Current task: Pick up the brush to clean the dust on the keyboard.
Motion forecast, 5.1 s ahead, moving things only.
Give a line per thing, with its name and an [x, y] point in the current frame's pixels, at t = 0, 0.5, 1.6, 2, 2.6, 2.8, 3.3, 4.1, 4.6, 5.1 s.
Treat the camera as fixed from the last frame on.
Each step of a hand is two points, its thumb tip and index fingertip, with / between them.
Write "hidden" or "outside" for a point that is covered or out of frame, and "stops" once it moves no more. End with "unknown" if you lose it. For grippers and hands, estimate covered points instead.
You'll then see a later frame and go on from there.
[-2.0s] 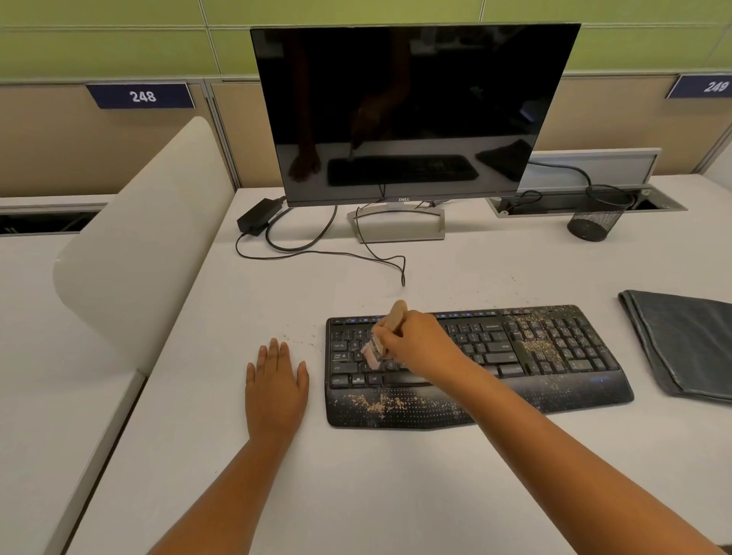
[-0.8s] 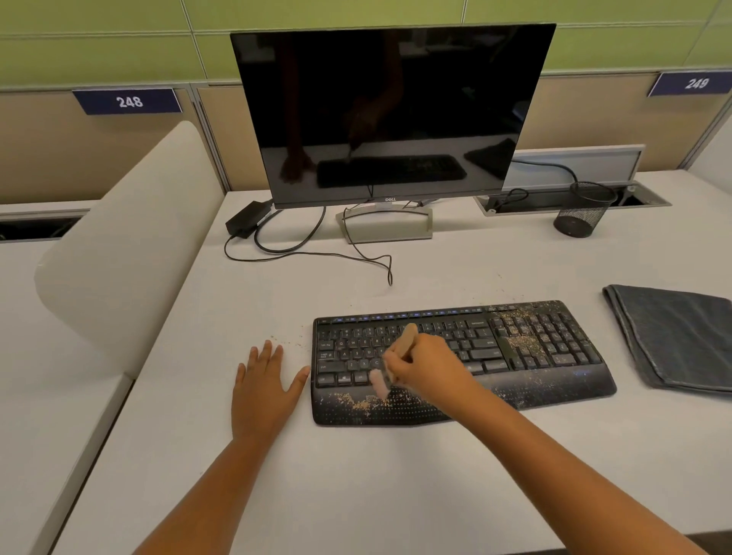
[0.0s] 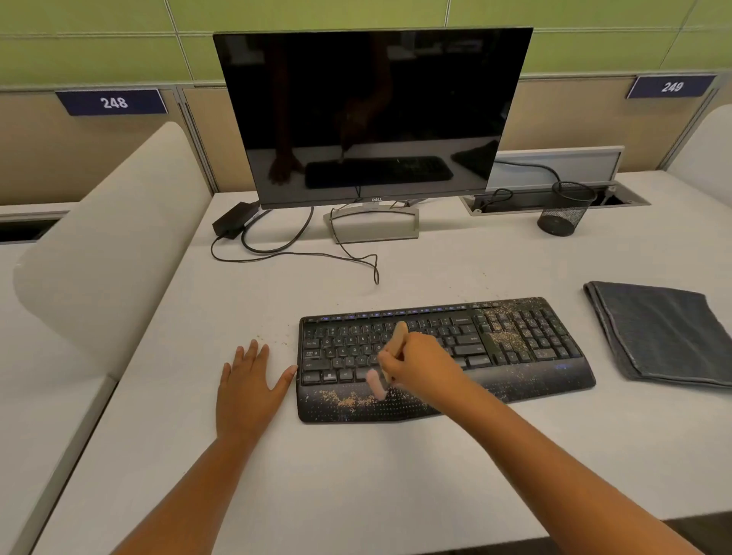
wooden-handled brush with pink bristles: [387, 359] [320, 383] [340, 401] [473, 396] [434, 378] [477, 373] [488, 370] [442, 365] [322, 366] [403, 365]
right hand: [381, 353]/[386, 373] [314, 375]/[308, 383] [331, 392]/[324, 405] [465, 385]/[465, 421] [425, 370]/[417, 386] [468, 364]/[469, 389] [471, 367]/[463, 372] [419, 351]/[411, 369] [306, 356]/[305, 380] [397, 359]/[398, 382]

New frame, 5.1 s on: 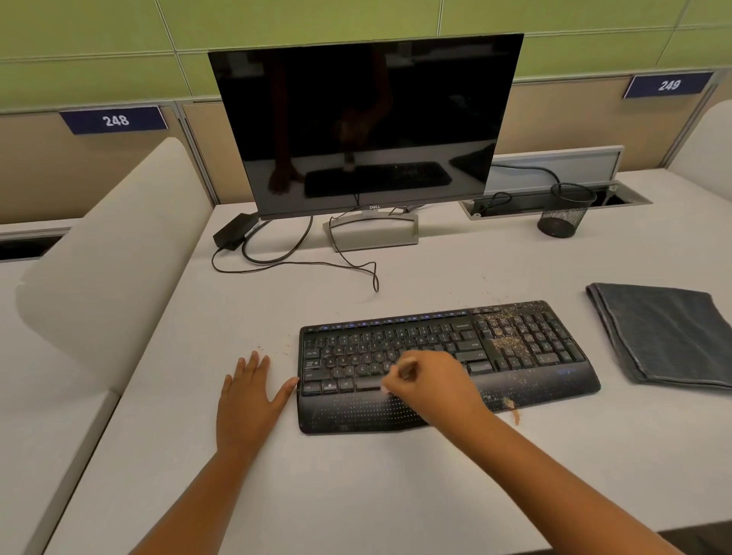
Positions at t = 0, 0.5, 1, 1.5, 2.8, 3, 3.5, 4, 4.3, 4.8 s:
wooden-handled brush with pink bristles: [400, 374] [468, 371] [519, 358] [487, 342] [504, 340] [509, 348] [504, 346] [500, 335] [499, 339] [485, 306]
right hand: [394, 368]/[396, 392] [468, 366]/[484, 390] [509, 349]/[509, 370] [482, 332]/[475, 348] [489, 322]/[512, 357] [493, 321]/[505, 356] [493, 324]/[510, 359] [489, 315]/[502, 346] [487, 306]/[497, 341] [483, 283]/[481, 313]

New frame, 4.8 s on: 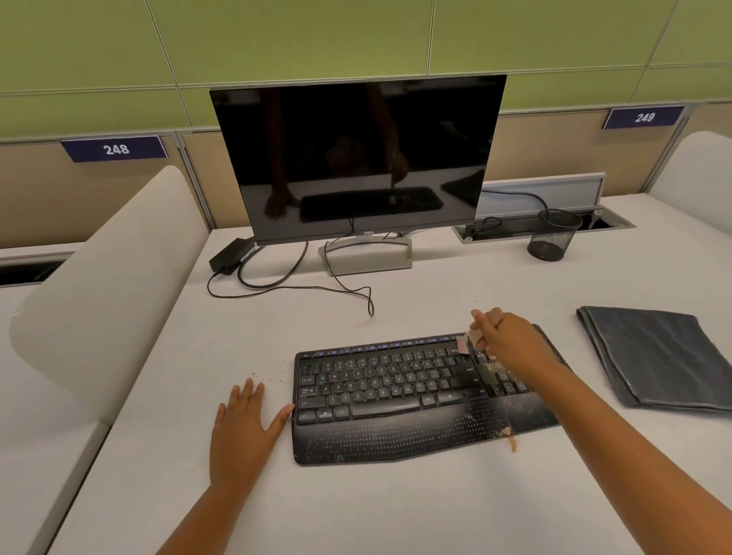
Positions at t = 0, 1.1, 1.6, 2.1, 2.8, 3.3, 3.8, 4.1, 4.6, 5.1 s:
wooden-handled brush with pink bristles: [478, 332] [354, 377] [317, 347] [319, 360] [363, 348] [375, 352] [378, 357] [481, 341] [305, 359] [461, 328]
left hand: [287, 407]/[255, 379] [277, 402]/[252, 379] [281, 401]/[251, 376] [287, 400]/[253, 377] [285, 402]/[253, 377] [262, 403]/[242, 387] stops
right hand: [476, 309]/[475, 338] [352, 372]/[344, 375] [303, 325]/[318, 347] [306, 354]/[316, 363] [336, 325]/[353, 338] [366, 334]/[379, 347] [373, 341]/[385, 351] [465, 323]/[478, 329] [294, 354]/[302, 358] [456, 318]/[470, 328]

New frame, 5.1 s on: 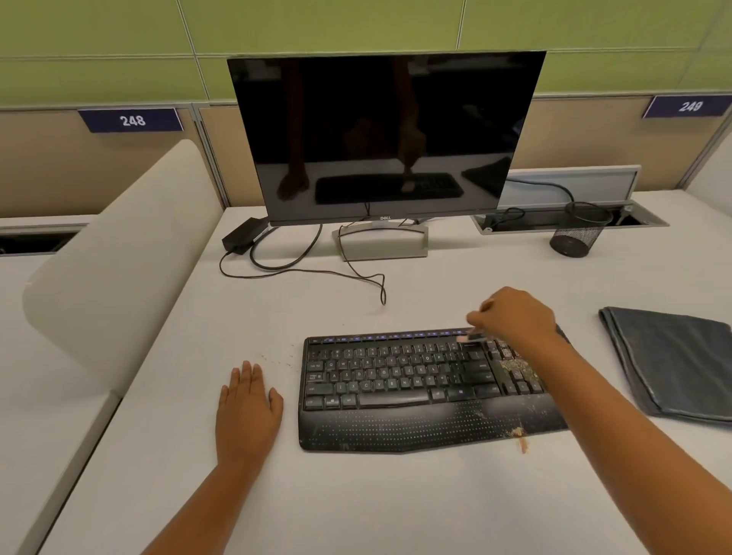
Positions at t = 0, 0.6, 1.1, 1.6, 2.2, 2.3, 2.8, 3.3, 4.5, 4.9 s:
wooden-handled brush with pink bristles: [477, 323] [489, 332] [519, 388] [525, 435] [482, 416] [447, 423] [323, 387] [317, 317] [539, 296] [520, 304]
right hand: [472, 312]/[486, 324] [487, 322]/[501, 345] [523, 386]/[539, 402] [516, 426]/[530, 444] [479, 414]/[467, 418] [438, 426]/[430, 423] [319, 374]/[319, 384] [317, 309]/[319, 314] [533, 291]/[531, 297] [516, 293]/[518, 301]

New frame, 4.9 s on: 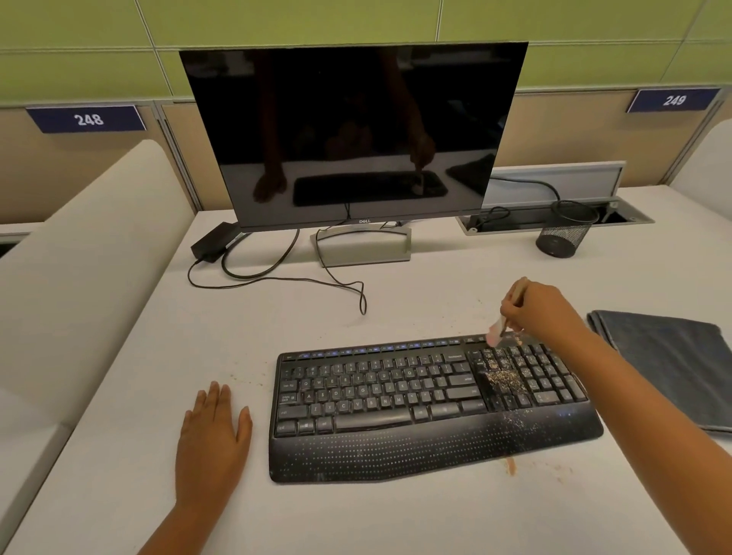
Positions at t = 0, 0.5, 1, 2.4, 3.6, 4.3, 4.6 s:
wooden-handled brush with pink bristles: [507, 312] [473, 315] [474, 300] [544, 308] [565, 307] [615, 339] [591, 324]
right hand: [502, 301]/[504, 309] [470, 303]/[473, 316] [466, 286]/[475, 304] [545, 291]/[543, 309] [568, 292]/[563, 313] [620, 322]/[608, 349] [594, 314]/[579, 326]

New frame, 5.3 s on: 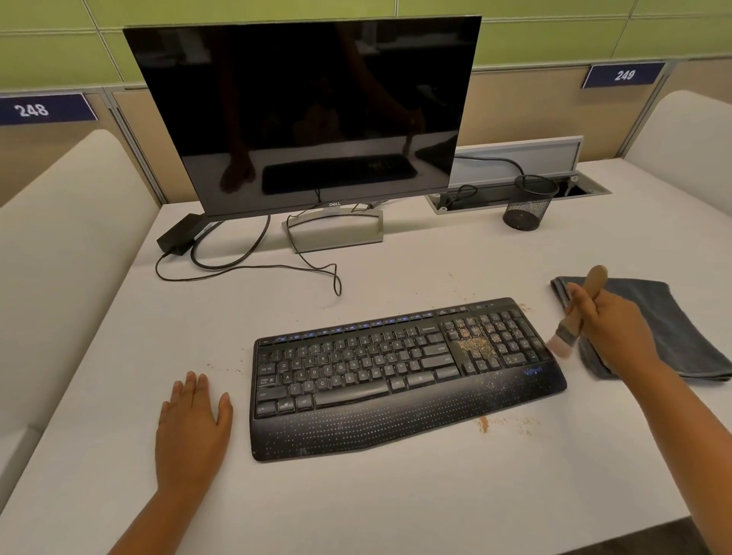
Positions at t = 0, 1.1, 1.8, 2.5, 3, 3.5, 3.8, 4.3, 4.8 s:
wooden-handled brush with pink bristles: [578, 311] [559, 304] [536, 296] [537, 290] [533, 290] [522, 294] [508, 291] [477, 312] [483, 315]
right hand: [570, 284]/[576, 322] [548, 277]/[553, 312] [529, 276]/[533, 302] [534, 269]/[535, 295] [525, 279]/[534, 304] [511, 286]/[518, 305] [503, 282]/[503, 313] [475, 299]/[471, 318] [477, 305]/[473, 318]

